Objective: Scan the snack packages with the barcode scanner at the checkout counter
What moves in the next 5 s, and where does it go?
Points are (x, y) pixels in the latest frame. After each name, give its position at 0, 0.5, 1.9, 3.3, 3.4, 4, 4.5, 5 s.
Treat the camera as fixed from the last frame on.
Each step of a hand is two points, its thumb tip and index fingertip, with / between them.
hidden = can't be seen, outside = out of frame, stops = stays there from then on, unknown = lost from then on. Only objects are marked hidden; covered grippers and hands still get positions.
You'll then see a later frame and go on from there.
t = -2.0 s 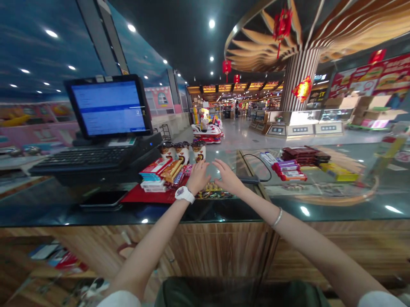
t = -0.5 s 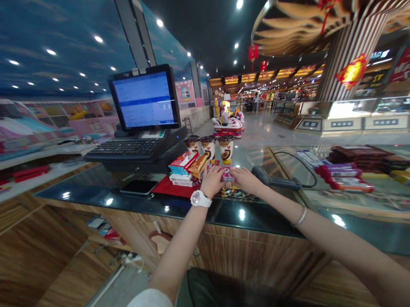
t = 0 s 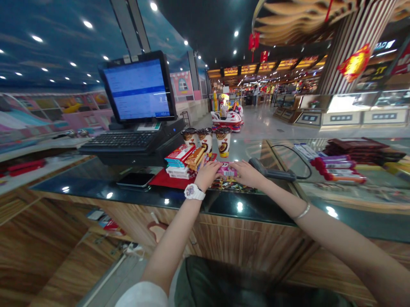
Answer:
pink snack box: (225, 170) (229, 165) (280, 143) (268, 141) (268, 142) (266, 141) (260, 141) (258, 143)
black handheld barcode scanner: (263, 170) (263, 170) (263, 170) (260, 167) (260, 166) (258, 164) (271, 150) (280, 148)
left hand: (222, 175)/(224, 166) (224, 168)/(224, 162) (257, 150)/(264, 142) (246, 147)/(250, 140) (247, 147)/(250, 140) (245, 147)/(248, 140) (243, 147)/(247, 140) (240, 148)/(245, 142)
right hand: (234, 178)/(227, 168) (234, 169)/(229, 163) (273, 149)/(270, 141) (262, 180)/(260, 158) (263, 178)/(260, 159) (266, 174)/(258, 159) (275, 161)/(272, 154) (281, 158)/(282, 154)

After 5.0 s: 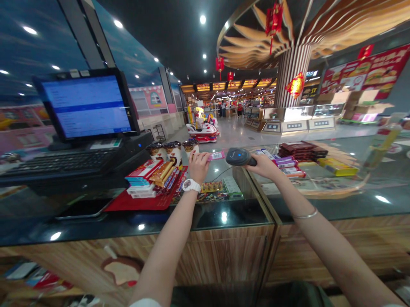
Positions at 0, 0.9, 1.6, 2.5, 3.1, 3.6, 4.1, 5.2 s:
pink snack box: (215, 156) (213, 158) (214, 157) (222, 156) (225, 159) (232, 160) (257, 160) (345, 161)
black handheld barcode scanner: (240, 158) (240, 160) (238, 161) (227, 176) (228, 175) (247, 166) stops
left hand: (209, 160)/(212, 155) (207, 162)/(210, 157) (207, 162)/(210, 157) (214, 161)/(217, 155) (219, 162)/(221, 156) (223, 164)/(227, 158) (243, 165)/(248, 156) (323, 159)/(333, 151)
right hand: (244, 166)/(244, 163) (244, 168)/(243, 164) (243, 169)/(242, 163) (235, 184)/(230, 174) (234, 174)/(233, 164) (240, 164)/(235, 157) (267, 165)/(262, 157) (361, 172)/(357, 163)

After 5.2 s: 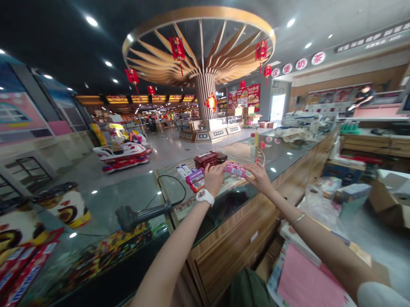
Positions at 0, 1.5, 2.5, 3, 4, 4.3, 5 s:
left hand: (223, 172)/(228, 164) (231, 180)/(234, 169) (231, 178)/(232, 165) (212, 186)/(214, 171) (99, 259)/(102, 234) (51, 291)/(52, 262) (48, 296)/(47, 273)
right hand: (245, 175)/(242, 168) (247, 172)/(240, 164) (242, 169)/(240, 160) (221, 180)/(217, 167) (133, 242)/(116, 227) (93, 267)/(67, 254) (79, 265)/(42, 270)

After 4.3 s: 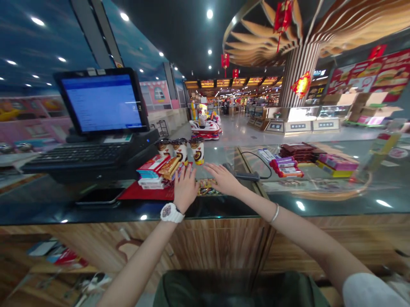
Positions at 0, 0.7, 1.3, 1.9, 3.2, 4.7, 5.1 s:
slim red snack bar: (188, 169) (188, 169) (187, 171) (207, 164) (232, 154) (227, 154) (223, 152)
left hand: (197, 182)/(196, 169) (191, 184)/(190, 174) (190, 183)/(192, 180) (202, 169)/(206, 163) (225, 159)/(229, 154) (220, 158)/(224, 155) (217, 157)/(220, 154)
right hand: (212, 181)/(203, 168) (198, 178)/(186, 172) (198, 178)/(192, 177) (213, 165)/(209, 163) (237, 156)/(233, 153) (237, 181)/(232, 165) (240, 178)/(232, 163)

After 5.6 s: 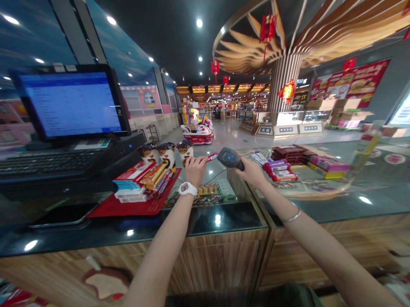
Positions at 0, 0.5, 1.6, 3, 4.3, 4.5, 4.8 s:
black handheld barcode scanner: (230, 159) (231, 161) (230, 162) (221, 178) (219, 175) stops
slim red snack bar: (210, 158) (209, 159) (209, 159) (217, 159) (246, 166) (260, 164) (281, 160)
left hand: (206, 163)/(209, 159) (203, 164)/(206, 162) (204, 165)/(206, 162) (211, 164)/(213, 160) (234, 167)/(243, 163) (250, 165)/(257, 162) (267, 161)/(273, 158)
right hand: (234, 168)/(234, 161) (233, 170)/(235, 166) (232, 171)/(234, 163) (225, 184)/(224, 175) (248, 169)/(243, 165) (264, 168)/(258, 165) (289, 163)/(283, 161)

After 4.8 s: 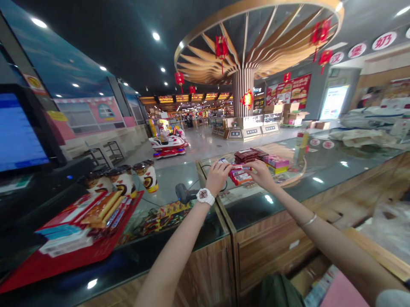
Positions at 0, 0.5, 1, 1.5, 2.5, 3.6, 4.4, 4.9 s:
slim red snack bar: (240, 168) (238, 162) (235, 164) (235, 160) (233, 161) (226, 174) stops
left hand: (228, 171)/(233, 167) (226, 165)/(231, 161) (227, 174)/(229, 171) (229, 167)/(233, 158) (230, 165)/(234, 164) (217, 172)/(215, 163) (142, 211)/(142, 198) (112, 224)/(107, 211)
right hand: (246, 170)/(241, 169) (245, 169)/(240, 166) (244, 167)/(243, 164) (240, 159)/(239, 157) (235, 162)/(235, 164) (226, 170)/(222, 161) (167, 205)/(156, 190) (131, 215)/(115, 204)

